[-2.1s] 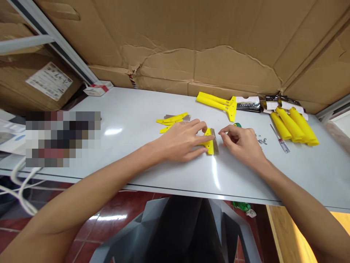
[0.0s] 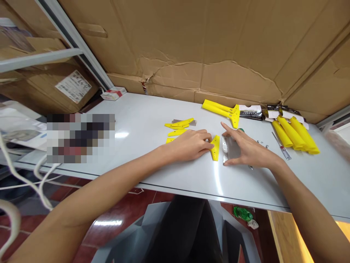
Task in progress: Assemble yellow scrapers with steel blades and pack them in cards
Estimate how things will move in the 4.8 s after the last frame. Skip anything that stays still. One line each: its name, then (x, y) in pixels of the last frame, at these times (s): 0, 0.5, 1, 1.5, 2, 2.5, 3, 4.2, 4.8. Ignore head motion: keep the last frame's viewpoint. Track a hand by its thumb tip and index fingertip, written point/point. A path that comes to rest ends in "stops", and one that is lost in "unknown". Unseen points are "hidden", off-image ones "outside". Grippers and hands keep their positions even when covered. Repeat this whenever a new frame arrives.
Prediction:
yellow clamp plate: (184, 122) (184, 122) (184, 122) (184, 122) (184, 122) (188, 121) (209, 124) (215, 146) (216, 146)
left hand: (209, 148)/(211, 149) (209, 148)/(212, 150) (210, 148)/(212, 149) (209, 148)/(211, 149) (210, 149)/(211, 150) (188, 123)/(188, 122) (204, 123)/(207, 119) (215, 157)/(213, 148) (214, 156)/(212, 146)
right hand: (224, 164)/(222, 123) (225, 165)/(220, 127) (218, 156)/(217, 145) (217, 155)/(215, 142) (218, 155)/(216, 149) (218, 155)/(217, 150) (218, 155)/(218, 143) (222, 153)/(213, 142) (220, 156)/(214, 150)

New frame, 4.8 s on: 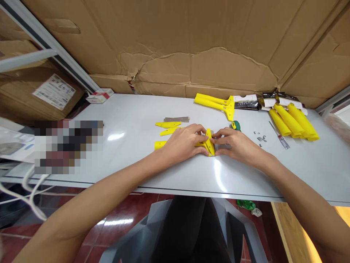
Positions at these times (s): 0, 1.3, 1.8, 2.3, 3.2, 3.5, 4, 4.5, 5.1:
yellow scraper handle: (191, 144) (184, 143) (186, 144) (186, 144) (192, 144) (195, 145) (189, 134) (202, 127) (192, 135)
steel scraper blade: (213, 145) hidden hidden hidden (209, 145) (211, 145) (216, 135) (227, 124) (217, 131)
yellow clamp plate: (209, 142) (205, 144) (203, 143) (203, 142) (204, 141) (206, 142) (212, 133) (222, 123) (212, 132)
left hand: (209, 153)/(207, 143) (211, 159)/(210, 152) (291, 225)/(283, 188) (218, 143)/(215, 136) (199, 152)/(201, 133) (193, 147)/(202, 144) (201, 137)/(210, 133) (221, 128)/(220, 114) (211, 132)/(217, 132)
right hand: (215, 152)/(209, 146) (210, 149)/(208, 147) (209, 147)/(205, 145) unknown

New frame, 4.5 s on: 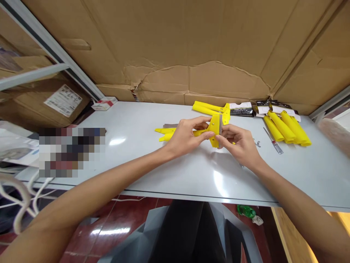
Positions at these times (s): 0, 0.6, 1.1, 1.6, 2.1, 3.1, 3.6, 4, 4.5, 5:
yellow scraper handle: (196, 134) (187, 141) (183, 142) (180, 141) (184, 142) (189, 147) (188, 149) (187, 150) (188, 147) (190, 148)
steel scraper blade: (221, 131) (212, 137) (210, 136) (207, 136) (209, 137) (213, 146) (218, 147) (218, 149) (215, 145) (212, 144)
yellow clamp plate: (215, 130) (207, 138) (205, 136) (203, 136) (205, 137) (209, 145) (214, 147) (213, 148) (211, 144) (208, 144)
left hand: (215, 134)/(215, 121) (206, 138)/(212, 138) (205, 138)/(210, 138) (203, 138)/(208, 139) (204, 139)/(210, 141) (206, 146)/(208, 138) (210, 150)/(208, 138) (210, 151)/(207, 140) (208, 147)/(208, 139) (205, 146)/(206, 140)
right hand: (213, 139)/(215, 134) (211, 139)/(211, 134) (209, 140)/(210, 138) (206, 142)/(210, 140) (206, 144)/(210, 141) (249, 135)/(248, 136) (209, 143)/(214, 141) (210, 143)/(214, 142) (226, 126)/(223, 135) (256, 138)/(254, 139)

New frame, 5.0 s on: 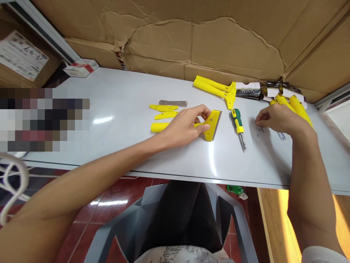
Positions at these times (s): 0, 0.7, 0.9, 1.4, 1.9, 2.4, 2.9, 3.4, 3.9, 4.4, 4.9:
yellow scraper handle: (194, 126) (184, 138) (184, 138) (185, 139) (184, 138) (188, 136) (191, 135) (195, 133) (192, 130) (182, 121) (186, 119)
steel scraper blade: (217, 126) (213, 140) (215, 143) (214, 142) (214, 140) (215, 140) (217, 136) (221, 136) (219, 131) (221, 129) (220, 139)
yellow clamp plate: (212, 125) (209, 136) (210, 141) (209, 140) (209, 137) (210, 137) (212, 135) (215, 135) (213, 130) (216, 129) (216, 137)
green and yellow screwdriver: (239, 128) (239, 128) (239, 128) (239, 128) (239, 128) (239, 128) (239, 128) (239, 128) (239, 128) (238, 128) (242, 110)
left hand: (208, 126)/(210, 120) (208, 134)/(210, 130) (209, 136)/(211, 131) (208, 137)/(210, 132) (210, 135)/(210, 131) (210, 135)/(211, 131) (213, 133)/(212, 129) (218, 130)/(214, 133) (214, 125)/(207, 129) (210, 129)/(209, 132) (212, 140)/(205, 142)
right hand: (260, 123)/(258, 124) (214, 126)/(211, 130) (212, 128)/(207, 132) (212, 131)/(208, 128) (213, 130)/(209, 130) (215, 128)/(209, 129) (214, 129)/(215, 115) (214, 130)/(216, 121) (219, 133)/(221, 133) (235, 120)/(237, 110) (244, 99)/(257, 82)

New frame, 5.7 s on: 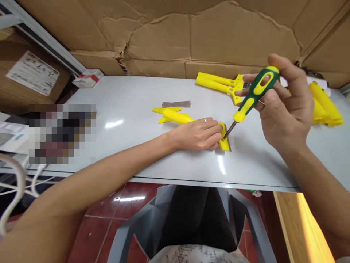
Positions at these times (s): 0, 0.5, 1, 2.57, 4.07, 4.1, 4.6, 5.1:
green and yellow screwdriver: (249, 104) hidden hidden (251, 104) (249, 104) (249, 103) (243, 100) (244, 100)
left hand: (218, 140)/(212, 142) (217, 138)/(211, 141) (218, 139)/(211, 142) (221, 144)/(213, 140) (222, 147)/(211, 142) (222, 147)/(211, 142) (222, 142)/(213, 140) (222, 142)/(213, 140)

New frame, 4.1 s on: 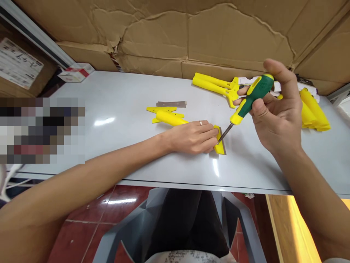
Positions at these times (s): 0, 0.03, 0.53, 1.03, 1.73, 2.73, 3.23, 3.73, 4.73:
green and yellow screwdriver: (246, 107) (246, 106) (240, 102) (241, 102) (244, 103) (241, 100) (238, 99) (242, 101) (242, 106)
left hand: (217, 149)/(207, 144) (217, 149)/(207, 144) (217, 144)/(208, 142) (218, 144)/(209, 142) (216, 141)/(207, 142) (216, 140)/(208, 141) (213, 137)/(207, 142) (212, 138)/(209, 141) (217, 144)/(208, 142)
right hand: (251, 107)/(267, 68) (252, 106)/(265, 67) (286, 45)/(289, 25) unknown

